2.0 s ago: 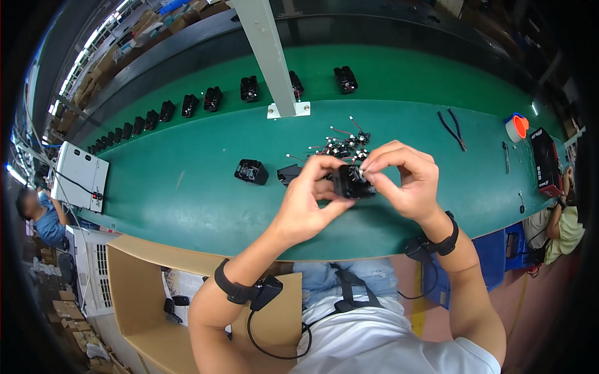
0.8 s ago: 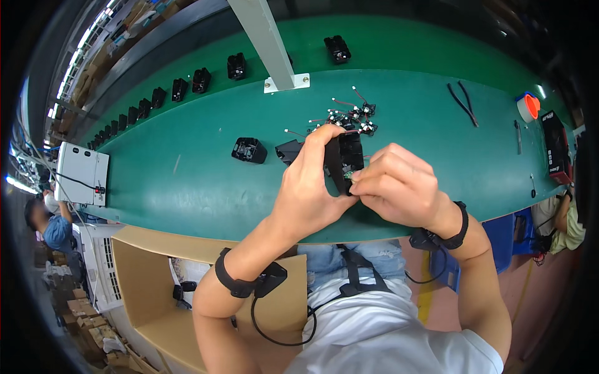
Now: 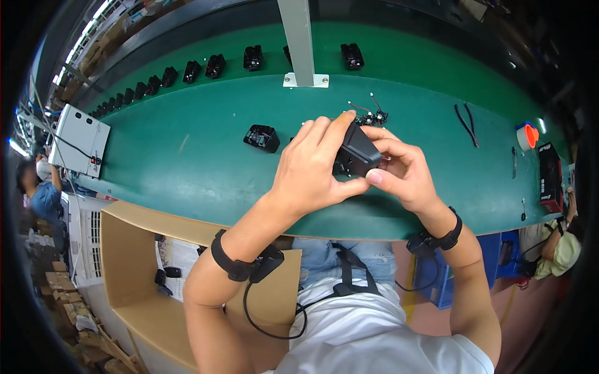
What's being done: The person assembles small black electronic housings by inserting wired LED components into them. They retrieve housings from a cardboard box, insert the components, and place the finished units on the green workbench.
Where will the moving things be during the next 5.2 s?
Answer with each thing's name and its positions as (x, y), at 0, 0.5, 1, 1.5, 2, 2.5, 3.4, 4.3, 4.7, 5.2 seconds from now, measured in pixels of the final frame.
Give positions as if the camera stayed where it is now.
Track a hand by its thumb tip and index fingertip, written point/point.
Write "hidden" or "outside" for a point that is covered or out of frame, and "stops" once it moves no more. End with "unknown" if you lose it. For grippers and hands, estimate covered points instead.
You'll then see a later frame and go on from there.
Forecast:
black plastic housing: (358, 151) (359, 161) (346, 153) (390, 60) (378, 59) stops
black plastic housing: (306, 145) (306, 145) (306, 145) (306, 145) (307, 147) (321, 137) (323, 135) (343, 145) (351, 154) (358, 134)
small wired LED board: hidden hidden hidden hidden (381, 114) (378, 124) (375, 124) (364, 128) (355, 165) hidden
left hand: (358, 173)/(351, 113) (373, 181)/(353, 131) (371, 172)/(341, 127) (330, 152)/(304, 113) (315, 173)/(300, 127) (322, 159)/(331, 108) (339, 148)/(328, 132) (357, 178)/(351, 124) (356, 179)/(353, 125) (346, 176)/(333, 115)
right hand: (369, 176)/(358, 153) (379, 170)/(370, 177) (382, 145)/(359, 157) (392, 76)/(391, 67) (383, 120)/(383, 109) (385, 120)/(377, 119) (383, 120)/(386, 111) (372, 137)/(371, 129) (365, 169)/(368, 161) (345, 163)/(352, 160)

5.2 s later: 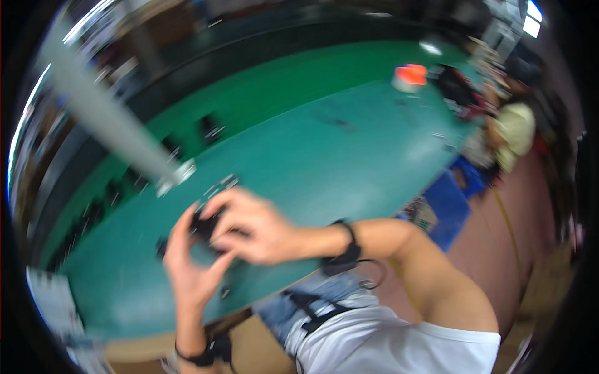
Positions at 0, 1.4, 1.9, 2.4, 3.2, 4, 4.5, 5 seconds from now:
black plastic housing: (206, 224) (212, 252) (140, 180) (217, 126) (169, 165) stops
black plastic housing: (163, 249) hidden hidden (179, 242) (200, 237) (219, 233) (209, 240) (196, 244)
small wired LED board: hidden hidden hidden hidden (230, 172) (221, 197) (223, 238) (230, 224)
left hand: (235, 249)/(195, 207) (241, 253)/(194, 223) (192, 227)/(153, 203) (193, 249)/(174, 232) (219, 244)/(199, 212) (237, 245)/(218, 204) (242, 251)/(197, 208) (180, 253)/(208, 209)
right hand: (223, 243)/(225, 238) (218, 238)/(221, 251) (187, 176)/(184, 168) (242, 124)/(234, 112) (232, 181)/(225, 169) (230, 205)/(222, 192) (228, 237)/(225, 231) (233, 225)/(228, 220)

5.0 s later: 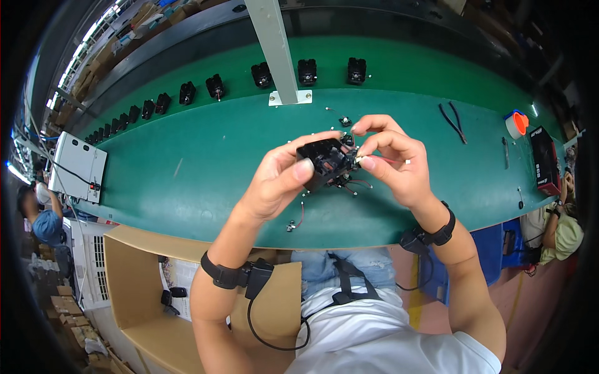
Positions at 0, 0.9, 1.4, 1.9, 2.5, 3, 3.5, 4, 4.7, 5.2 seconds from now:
black plastic housing: (323, 162) (324, 174) (321, 171) (328, 175) (362, 85) (344, 80) stops
black plastic housing: hidden hidden hidden hidden hidden hidden hidden hidden (262, 332) (227, 322)
small wired LED board: (358, 160) (326, 186) (328, 182) hidden hidden hidden hidden hidden hidden hidden
left hand: (307, 161)/(336, 137) (302, 133)/(332, 148) (293, 130)/(329, 154) (316, 135)/(319, 185) (152, 239)/(145, 238) (235, 285)/(209, 279) (247, 310)/(247, 312) (263, 325)/(255, 320) (267, 326)/(267, 325) (226, 330)/(240, 317)
right hand: (361, 162)/(358, 156) (331, 190)/(332, 180) (336, 203)/(326, 182) (347, 195)/(337, 183) (387, 79)/(386, 70) (428, 98)/(423, 90) (430, 100)/(424, 92) (431, 104)/(426, 95) stops

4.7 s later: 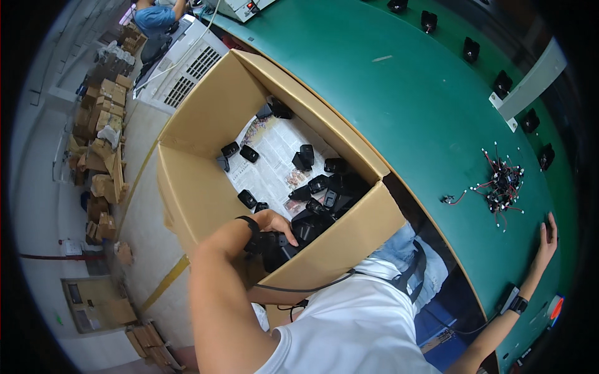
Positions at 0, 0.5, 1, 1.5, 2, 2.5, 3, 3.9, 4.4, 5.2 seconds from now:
black plastic housing: (284, 245) (276, 216) (433, 87) (463, 125) (490, 136) (520, 169) (521, 177) (523, 199) (532, 195) (534, 180)
black plastic housing: hidden hidden (402, 90) (430, 97) (449, 103) (464, 108) stops
black plastic housing: hidden hidden (349, 67) (368, 81) (385, 95) (401, 109) stops
small wired LED board: (447, 199) (447, 199) (447, 199) (447, 199) (471, 187) (529, 185) (528, 200) (517, 208) hidden hidden
left hand: (296, 245)/(291, 243) (272, 222)/(290, 220) (413, 101)/(435, 89) (455, 112)/(467, 106) (481, 122)/(489, 117) (506, 181)/(523, 156) (504, 200)/(518, 160) (500, 214)/(528, 177) (511, 223)/(533, 172) (513, 201)/(535, 156)
right hand: (545, 226)/(550, 214) (545, 224)/(548, 213) (540, 219)/(542, 211) (468, 219)/(471, 203) (475, 189)/(474, 183) (531, 191)/(528, 185) (523, 204)/(528, 197) (513, 208)/(520, 210) (515, 217)/(515, 209) (533, 197)/(525, 182)

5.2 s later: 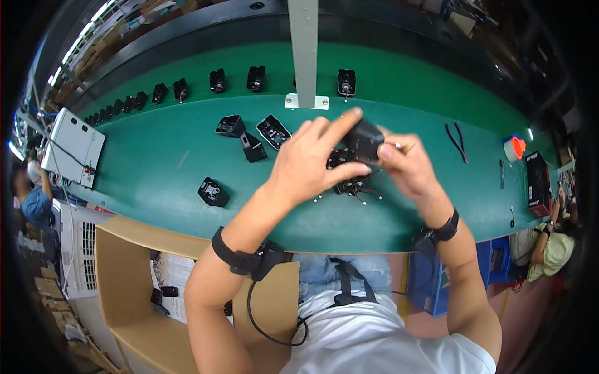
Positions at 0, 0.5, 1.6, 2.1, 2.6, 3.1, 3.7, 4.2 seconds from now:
black plastic housing: (363, 141) (385, 87) (381, 77) stops
black plastic housing: (273, 132) (287, 129) (346, 135) (353, 143) (346, 140) (340, 127) (350, 136) (394, 88)
black plastic housing: (253, 147) (253, 147) (253, 147) (253, 147) (253, 147) (253, 147) (253, 147) (272, 149)
small wired LED board: hidden hidden (366, 131) (355, 152) (348, 152) hidden hidden hidden
left hand: (363, 173)/(353, 116) (288, 150)/(274, 111) (348, 166)/(340, 110) (349, 177)/(354, 117) (354, 175)/(351, 107) (353, 160)/(337, 94) (349, 142)/(331, 107) (271, 170)/(268, 132)
right hand: (381, 149)/(365, 143) (385, 101)/(384, 92) (377, 133)/(370, 124) (369, 156)/(367, 153) (359, 157)/(357, 151) (359, 169)/(348, 143) (364, 155)/(352, 141) (398, 103)/(392, 93)

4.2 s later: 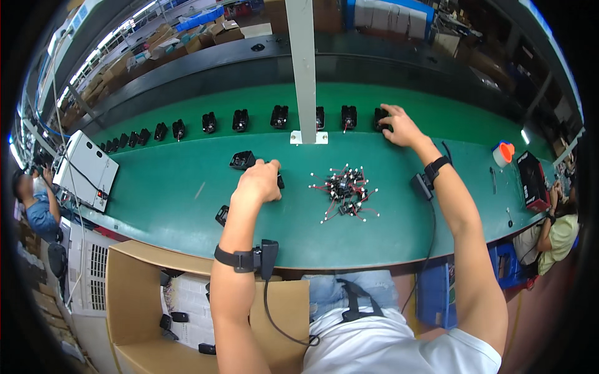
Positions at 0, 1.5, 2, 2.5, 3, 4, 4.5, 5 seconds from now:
black plastic housing: (278, 181) (338, 169) (349, 167) (351, 176) (354, 181) (351, 176) (347, 169) (359, 166)
small wired LED board: hidden (357, 156) (362, 159) (355, 179) (355, 181) (354, 179) (351, 175) hidden
left hand: (277, 201)/(272, 167) (340, 191)/(343, 155) (354, 192)/(349, 142) (356, 200)/(356, 152) (361, 207)/(357, 156) (353, 199)/(351, 148) (355, 194)/(344, 141) (368, 185)/(344, 149)
right hand: (387, 132)/(381, 124) (362, 157)/(362, 153) (372, 163)/(370, 154) (369, 190)/(368, 181) (370, 189)/(371, 183) (366, 187)/(367, 180) (367, 186)/(359, 164) (372, 163)/(366, 160)

